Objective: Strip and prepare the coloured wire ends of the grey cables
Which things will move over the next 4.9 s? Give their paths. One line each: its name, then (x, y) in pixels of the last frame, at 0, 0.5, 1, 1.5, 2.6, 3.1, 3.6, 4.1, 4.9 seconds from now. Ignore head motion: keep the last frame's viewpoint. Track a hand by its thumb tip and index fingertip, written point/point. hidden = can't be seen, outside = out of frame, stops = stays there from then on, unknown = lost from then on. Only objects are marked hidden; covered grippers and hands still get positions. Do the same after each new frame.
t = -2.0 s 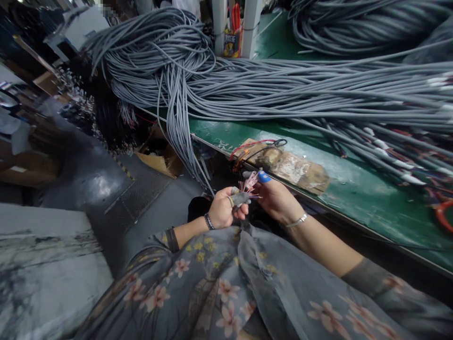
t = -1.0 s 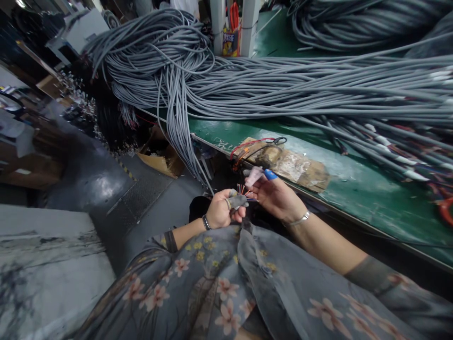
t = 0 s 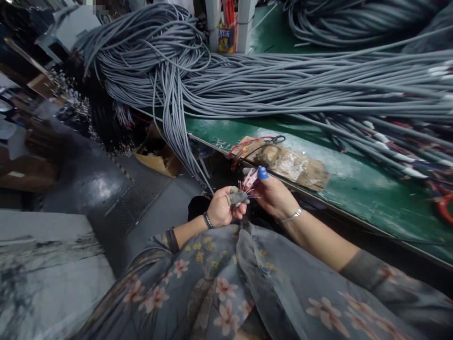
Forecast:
bunch of grey cables with coloured wire ends: (238, 195) (237, 195) (236, 195) (237, 193) (236, 193) (236, 194) (239, 204) (236, 200) (233, 197)
left hand: (248, 193)/(240, 199) (246, 194)/(239, 200) (246, 193)/(240, 200) (246, 191)/(239, 198) (243, 191)/(239, 196) (244, 190)/(239, 198) (257, 208)/(244, 211) (250, 198)/(243, 206) (242, 196)/(240, 202)
right hand: (258, 166)/(249, 177) (262, 164)/(250, 176) (259, 171)/(255, 180) (259, 168)/(247, 174) (260, 169)/(248, 176) (259, 168)/(247, 176) (240, 202)/(244, 203) (245, 196)/(248, 199) (261, 171)/(253, 186)

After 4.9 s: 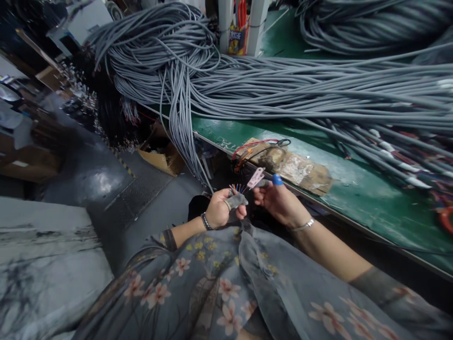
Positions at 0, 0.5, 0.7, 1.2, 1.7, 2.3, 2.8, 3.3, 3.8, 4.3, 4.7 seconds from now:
left hand: (246, 196)/(243, 202) (254, 190)/(248, 198) (256, 191)/(248, 199) (253, 196)/(246, 203) (254, 190)/(247, 198) (252, 194)/(246, 201) (251, 189)/(248, 196) (251, 192)/(245, 199) (248, 189)/(242, 196) (252, 189)/(243, 197) (243, 193)/(240, 199)
right hand: (265, 172)/(256, 186) (266, 169)/(252, 184) (263, 166)/(251, 180) (263, 167)/(251, 178) (267, 169)/(249, 178) (269, 167)/(250, 179) (262, 172)/(252, 180) (260, 172)/(250, 177) (260, 173)/(252, 180) (258, 173)/(252, 177) (264, 174)/(260, 186)

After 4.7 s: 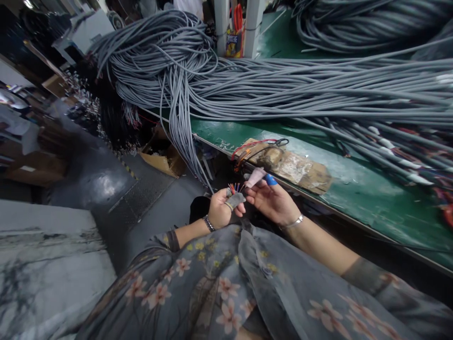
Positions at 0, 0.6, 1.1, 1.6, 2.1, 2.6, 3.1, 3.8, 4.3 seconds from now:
bunch of grey cables with coloured wire ends: hidden hidden hidden hidden hidden (254, 121) (256, 109) (311, 110) (375, 228)
left hand: (242, 193)/(240, 200) (248, 193)/(241, 193) (235, 157)/(233, 153) (229, 126)/(225, 116) (230, 137)/(224, 129) (242, 134)/(248, 125) (248, 113)/(247, 109) (297, 119)/(300, 116) (362, 235)/(370, 236)
right hand: (263, 174)/(259, 186) (264, 184)/(256, 186) (317, 176)/(308, 178) (311, 175)/(306, 181) (310, 173)/(300, 178) (309, 173)/(298, 176) (310, 171)/(304, 180) (310, 171)/(299, 176) unknown

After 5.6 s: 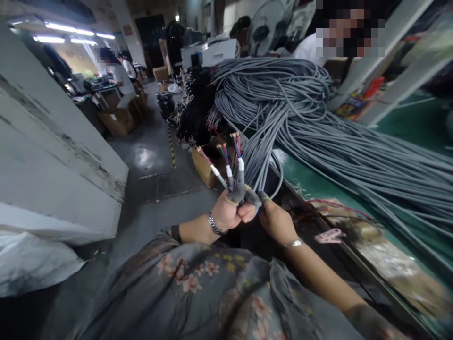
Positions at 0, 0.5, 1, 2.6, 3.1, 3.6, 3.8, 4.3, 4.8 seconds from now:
bunch of grey cables with coloured wire ends: (235, 186) (250, 181) (276, 214) (225, 209) (288, 235) (267, 211) (287, 231) (289, 237) (282, 229)
left hand: (241, 185)/(254, 202) (261, 182)/(273, 195) (286, 223)/(272, 238) (227, 213)/(222, 218) (307, 252)/(302, 260) (290, 224)/(286, 240) (309, 247)/(295, 250) (309, 254)/(283, 253) (307, 244)/(287, 253)
right hand: (263, 210)/(257, 198) (268, 212)/(264, 210) (290, 237)/(279, 234) unknown

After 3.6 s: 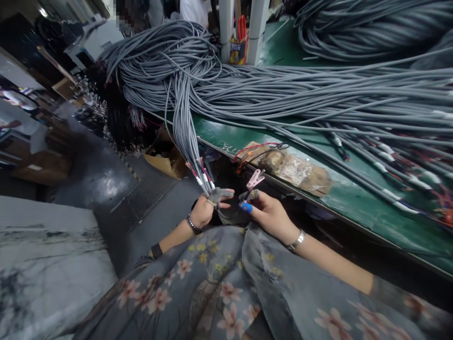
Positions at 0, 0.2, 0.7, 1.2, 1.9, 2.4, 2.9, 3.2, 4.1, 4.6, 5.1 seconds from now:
bunch of grey cables with coloured wire ends: (209, 189) (229, 197) (233, 201) (225, 197) (219, 192) (227, 186) (232, 188) (229, 189) (229, 188) (229, 188) (224, 192)
left hand: (225, 192)/(234, 202) (245, 202)/(244, 207) (248, 207)/(238, 214) (244, 200)/(239, 213) (242, 193)/(236, 205) (245, 194)/(239, 201) (251, 195)/(244, 201) (251, 199)/(240, 207) (251, 192)/(241, 202) (251, 194)/(239, 202) (249, 196)/(242, 209)
right hand: (240, 203)/(241, 204) (239, 204)/(242, 207) (240, 203)/(245, 202) (241, 199)/(247, 202) (255, 198)/(253, 203) (262, 175)/(251, 187) (259, 171)/(248, 179) (265, 170)/(251, 183) (260, 174)/(253, 183) stops

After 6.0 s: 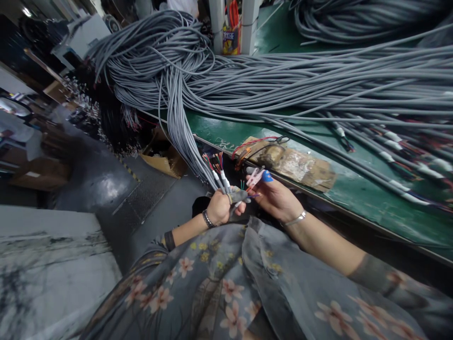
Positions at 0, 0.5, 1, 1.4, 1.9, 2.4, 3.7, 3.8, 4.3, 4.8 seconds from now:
bunch of grey cables with coloured wire ends: (224, 189) (225, 188) (227, 198) (234, 198) (226, 197) (223, 191) stops
left hand: (249, 190)/(240, 200) (250, 189)/(241, 201) (251, 199)/(243, 212) (260, 209)/(245, 218) (247, 196)/(244, 213) (247, 192)/(240, 203) (248, 187)/(243, 200) (249, 187)/(243, 200) (248, 191)/(241, 202) (245, 185)/(239, 197)
right hand: (257, 170)/(251, 173) (259, 169)/(251, 174) (260, 189)/(249, 195) (244, 200)/(248, 201) (244, 197)/(251, 201) (263, 172)/(254, 185) (263, 169)/(257, 184) (263, 168)/(254, 182) (268, 164)/(253, 179) (267, 170)/(254, 179)

